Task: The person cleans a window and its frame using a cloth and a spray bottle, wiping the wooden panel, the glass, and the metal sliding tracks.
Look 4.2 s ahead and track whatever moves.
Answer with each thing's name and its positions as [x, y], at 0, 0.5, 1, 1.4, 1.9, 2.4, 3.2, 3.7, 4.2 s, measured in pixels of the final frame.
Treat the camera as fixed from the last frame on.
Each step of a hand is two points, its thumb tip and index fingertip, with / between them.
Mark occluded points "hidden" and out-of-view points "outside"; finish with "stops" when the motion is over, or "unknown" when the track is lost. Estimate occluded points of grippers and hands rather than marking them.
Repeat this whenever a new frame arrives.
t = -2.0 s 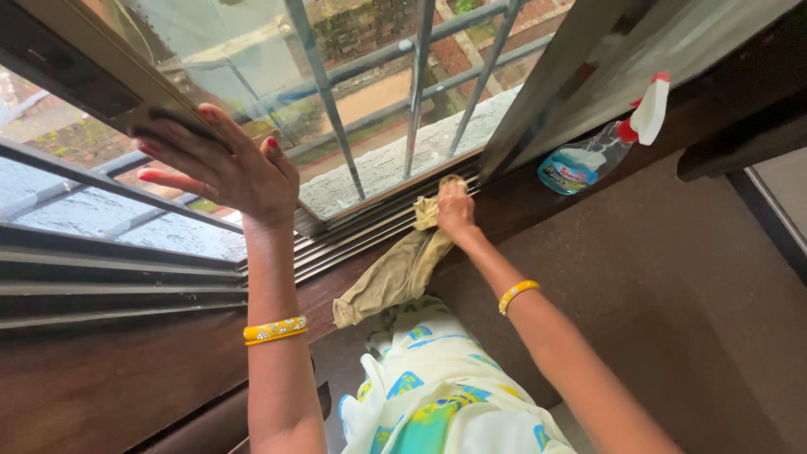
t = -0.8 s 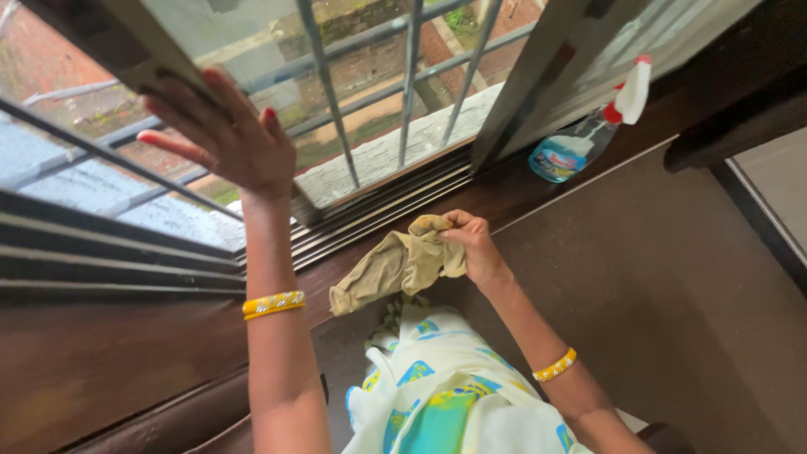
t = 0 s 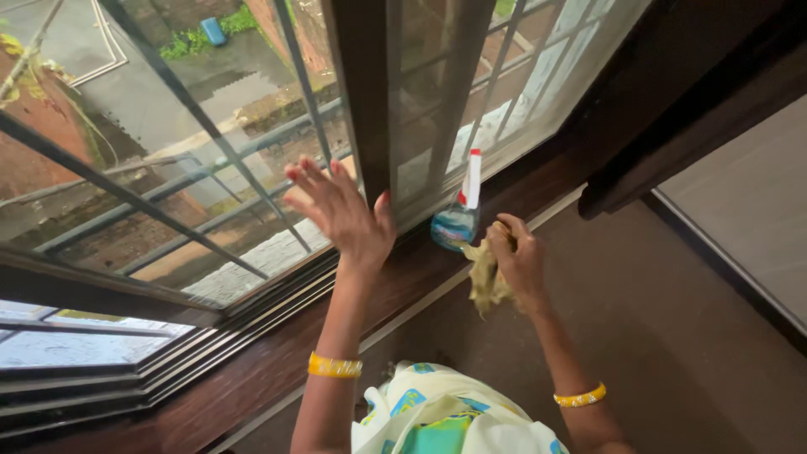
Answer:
beige cleaning cloth: [485, 275] [498, 261] [498, 269] [463, 303] [403, 344] [418, 337] [445, 340] [434, 344] [397, 357]
spray bottle of blue cleaner: [462, 212] [473, 224] [479, 217] [427, 265] [375, 297] [380, 291] [426, 288] [418, 288] [399, 296]
sliding glass window panel: [214, 164] [214, 164] [214, 164] [273, 126] [218, 160] [208, 178] [77, 242] stops
sliding mesh screen panel: [485, 95] [485, 95] [485, 95] [485, 95] [485, 95] [485, 95] [461, 92] [300, 152] [165, 197]
left hand: [380, 189]/[325, 161] [411, 140]/[411, 117] [392, 157]/[358, 128] [165, 209]/[77, 195] [70, 284]/outside outside [379, 143]/[359, 121] [133, 262]/[82, 247] outside
right hand: [490, 231]/[496, 218] [481, 225]/[505, 195] [478, 222]/[491, 210] [432, 270]/[442, 254] [377, 311]/[384, 292] [381, 307]/[388, 290] [427, 300]/[441, 288] [413, 300]/[425, 288] [388, 312]/[398, 293]

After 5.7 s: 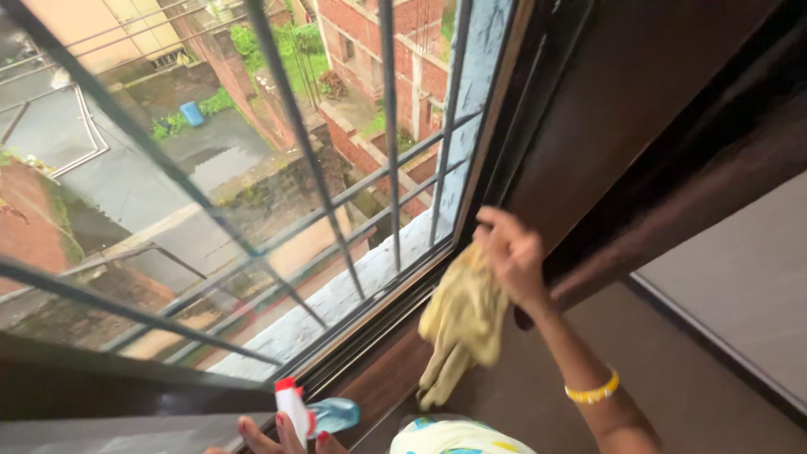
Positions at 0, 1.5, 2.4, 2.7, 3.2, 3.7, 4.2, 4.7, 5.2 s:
beige cleaning cloth: [462, 318] [477, 200] [348, 310] [357, 342] [397, 341] [414, 357] [408, 317] [344, 303] [347, 307]
spray bottle of blue cleaner: [318, 414] [294, 434] stops
sliding glass window panel: [277, 189] [288, 167] [108, 293] [96, 360] stops
left hand: [315, 428]/[275, 411] [398, 253]/[365, 229] [337, 328]/[281, 312] [348, 359]/[295, 339] [383, 337]/[389, 320] [384, 342]/[392, 328] [369, 325]/[367, 304] [332, 376]/[319, 358] outside
right hand: [478, 234]/[478, 218] [474, 94]/[478, 94] [343, 241]/[333, 229] [353, 289]/[345, 284] [404, 319]/[387, 305] [446, 361]/[430, 351] [447, 286]/[435, 279] [310, 261]/[292, 225] [327, 253]/[303, 235]

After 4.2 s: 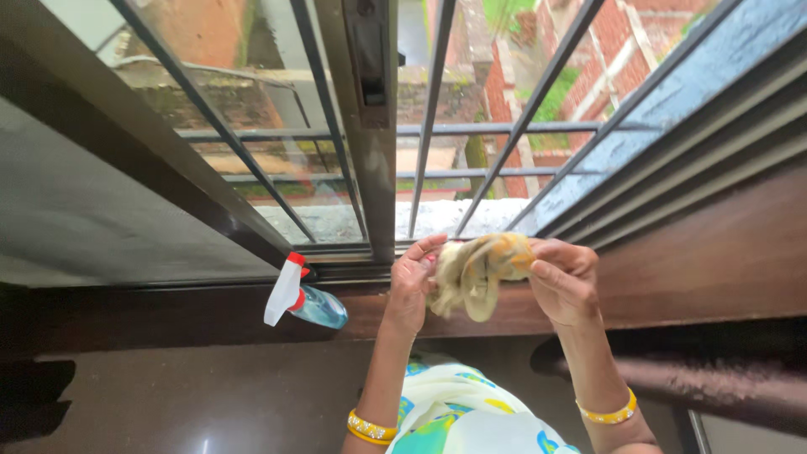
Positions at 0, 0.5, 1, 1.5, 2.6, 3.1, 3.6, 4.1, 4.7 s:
beige cleaning cloth: [477, 271] [432, 219] [430, 225] [430, 233] [396, 256] [365, 255] [373, 242] [372, 236] [359, 255]
sliding glass window panel: [258, 126] [258, 126] [258, 126] [258, 126] [214, 140] [149, 120] stops
left hand: [435, 255]/[443, 238] [390, 267]/[391, 244] [332, 328]/[248, 338] [326, 302]/[288, 296] [335, 307]/[303, 299] [337, 305]/[312, 297] [329, 313]/[292, 307] [304, 344]/[259, 336] [191, 144]/[60, 139]
right hand: [537, 267]/[531, 253] [428, 162]/[435, 119] [444, 167]/[436, 136] [435, 158]/[415, 138] [345, 233]/[337, 191] [360, 193]/[350, 158] [359, 169]/[335, 140] [358, 148]/[333, 115] [295, 161]/[264, 130]

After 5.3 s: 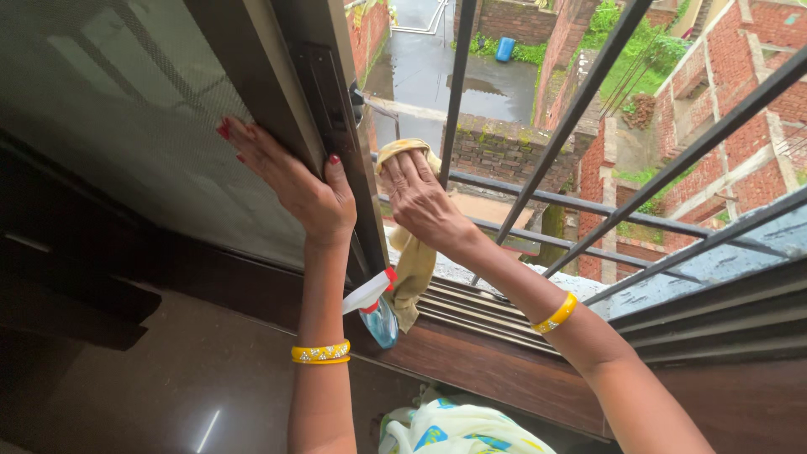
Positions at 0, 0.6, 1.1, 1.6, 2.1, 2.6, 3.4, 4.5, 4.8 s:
beige cleaning cloth: [411, 259] [414, 256] [424, 272] [430, 285] [426, 280] [429, 277] [425, 300] [428, 292] [439, 290]
sliding mesh screen panel: [164, 126] [164, 126] [178, 149] [179, 174] [177, 163] [212, 175] stops
left hand: [333, 155]/[251, 126] [330, 158]/[247, 128] [327, 156]/[245, 130] [317, 162]/[228, 135] [312, 157]/[223, 132] [311, 155]/[223, 134] [391, 206]/[383, 164] stops
right hand: [405, 191]/[386, 161] [416, 212]/[394, 184] [406, 219]/[392, 193] [415, 228]/[398, 201] [409, 228]/[399, 200] [439, 261]/[421, 240] [453, 277]/[448, 253] [454, 288]/[452, 271] [460, 262]/[466, 235]

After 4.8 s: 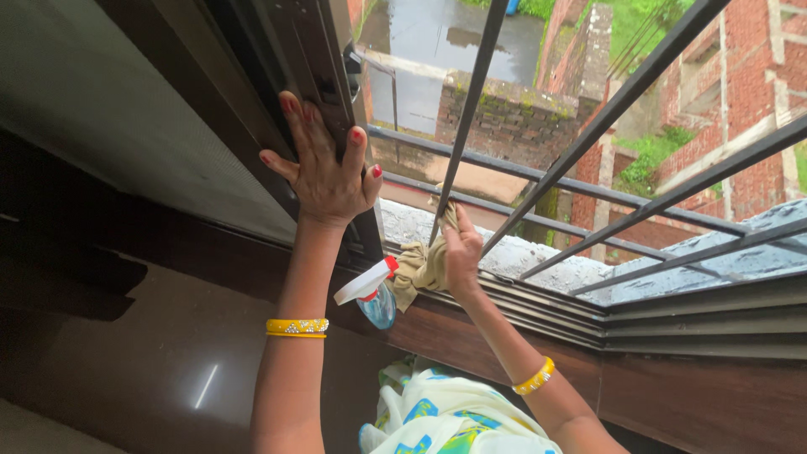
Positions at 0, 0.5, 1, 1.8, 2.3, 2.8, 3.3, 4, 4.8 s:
beige cleaning cloth: [422, 262] [421, 278] [506, 301] [468, 303] [461, 299] [468, 294] [460, 280] [470, 270] [460, 259]
right hand: [445, 234]/[453, 207] [455, 275]/[445, 266] [547, 284]/[554, 263] [434, 245]/[416, 231] [440, 238]/[422, 233] [419, 217]/[407, 201] [376, 212]/[373, 199] [386, 195]/[375, 179] [372, 170]/[369, 152]

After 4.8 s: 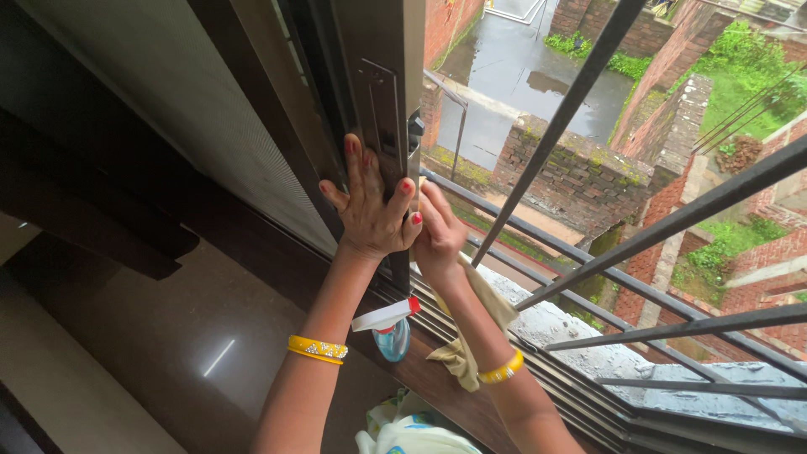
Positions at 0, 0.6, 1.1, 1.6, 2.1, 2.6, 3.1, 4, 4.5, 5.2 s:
beige cleaning cloth: [479, 315] [446, 318] [444, 320] [437, 301] [448, 251] [430, 231] [440, 182] [435, 181] [419, 228] [408, 149]
right hand: [416, 212]/[418, 196] [419, 217]/[420, 207] [427, 233]/[424, 215] [416, 196]/[415, 177] [428, 92]/[434, 50] [433, 134]/[434, 118] outside outside [429, 96]/[422, 126] outside

